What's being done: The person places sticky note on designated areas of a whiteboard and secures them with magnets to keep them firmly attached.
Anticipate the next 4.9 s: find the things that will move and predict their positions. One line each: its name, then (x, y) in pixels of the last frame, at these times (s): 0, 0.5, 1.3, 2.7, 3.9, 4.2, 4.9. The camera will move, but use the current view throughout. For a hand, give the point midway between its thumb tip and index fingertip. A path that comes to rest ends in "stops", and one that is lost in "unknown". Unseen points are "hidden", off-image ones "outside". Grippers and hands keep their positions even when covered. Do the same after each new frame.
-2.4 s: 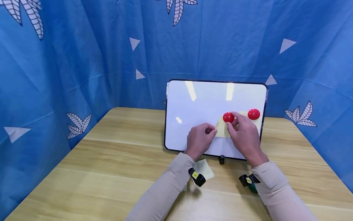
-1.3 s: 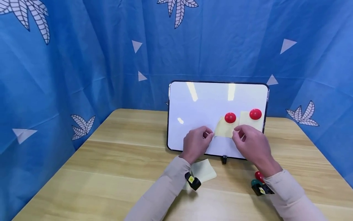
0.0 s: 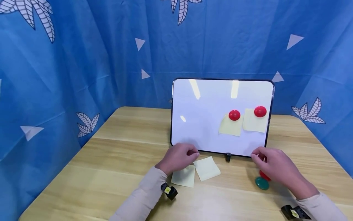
pale yellow sticky note: (184, 176) (184, 176) (185, 173) (190, 168) (194, 158) (194, 157) (193, 150)
left hand: (196, 156) (189, 156) (182, 166) (182, 163) (182, 157) (183, 156) (181, 150)
right hand: (250, 159) (255, 165) (260, 171) stops

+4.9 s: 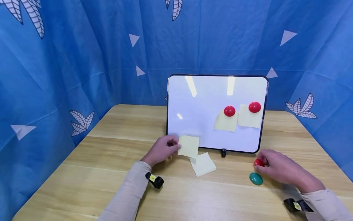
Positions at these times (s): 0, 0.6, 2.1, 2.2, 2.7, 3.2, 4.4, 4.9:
pale yellow sticky note: (188, 147) (185, 136) (182, 118) (182, 117) (180, 114) (181, 113) (178, 112) (177, 113)
round red magnet: (259, 164) (259, 163) (244, 147) (240, 144) (214, 133) (202, 122) (180, 104) (179, 103)
left hand: (178, 147) (175, 138) (172, 120) (172, 119) (170, 113) (171, 112) stops
right hand: (254, 167) (254, 167) (240, 150) (236, 148) (211, 138) (198, 126) (177, 106) (176, 104)

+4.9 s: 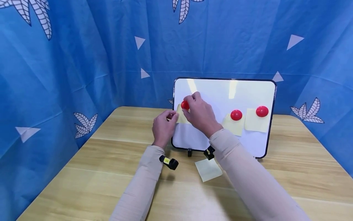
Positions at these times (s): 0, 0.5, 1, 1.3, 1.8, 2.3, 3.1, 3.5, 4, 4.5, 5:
left hand: (175, 113) (175, 113) (175, 114) (174, 115) (176, 117) (181, 121) (184, 125) (188, 131) (194, 144) (198, 157) (198, 165)
right hand: (182, 107) (182, 107) (189, 112) (196, 116) (207, 123) (210, 130) (213, 136) (214, 145) (219, 151) (223, 156) (228, 161)

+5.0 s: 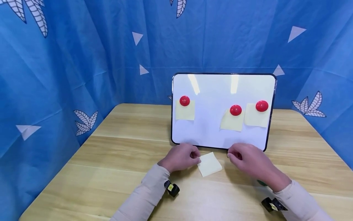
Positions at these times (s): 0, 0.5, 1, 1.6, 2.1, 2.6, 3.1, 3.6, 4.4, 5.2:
round green magnet: (263, 182) (263, 182) (263, 182) (263, 182) (263, 182) (263, 182) (263, 182) (266, 182) (259, 171) (257, 164)
right hand: (227, 157) (233, 159) (238, 159) (243, 160) (246, 162) (249, 167) (251, 172) (254, 175) (251, 173) (247, 168)

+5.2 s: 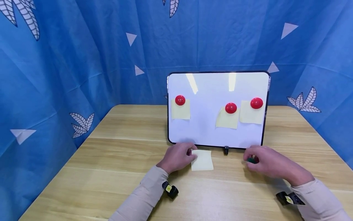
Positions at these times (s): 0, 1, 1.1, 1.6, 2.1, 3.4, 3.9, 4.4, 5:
pale yellow sticky note: (202, 160) (203, 160) (203, 160) (204, 157) (204, 153) (202, 146) (204, 140) (203, 135) (205, 127)
left hand: (194, 154) (194, 154) (194, 154) (194, 153) (194, 151) (191, 145) (192, 141) (192, 136) (194, 128)
right hand: (243, 165) (242, 165) (242, 164) (243, 159) (243, 156) (243, 158) stops

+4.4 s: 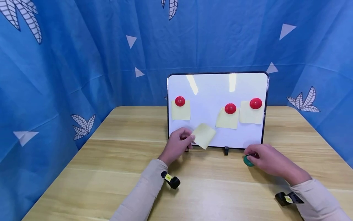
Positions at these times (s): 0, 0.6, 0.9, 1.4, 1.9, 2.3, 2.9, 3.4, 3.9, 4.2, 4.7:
pale yellow sticky note: (203, 136) (205, 127) (204, 123) (204, 119) stops
round green magnet: (249, 161) (249, 161) (249, 161) (249, 161) (249, 160) (243, 149) (225, 124) (218, 119) (214, 115) (211, 111) (207, 110)
left hand: (192, 137) (194, 128) (194, 125) stops
right hand: (243, 159) (243, 159) (243, 159) (244, 159) (243, 158) (240, 147) (224, 124) (217, 119) (214, 115) (211, 112) (207, 110)

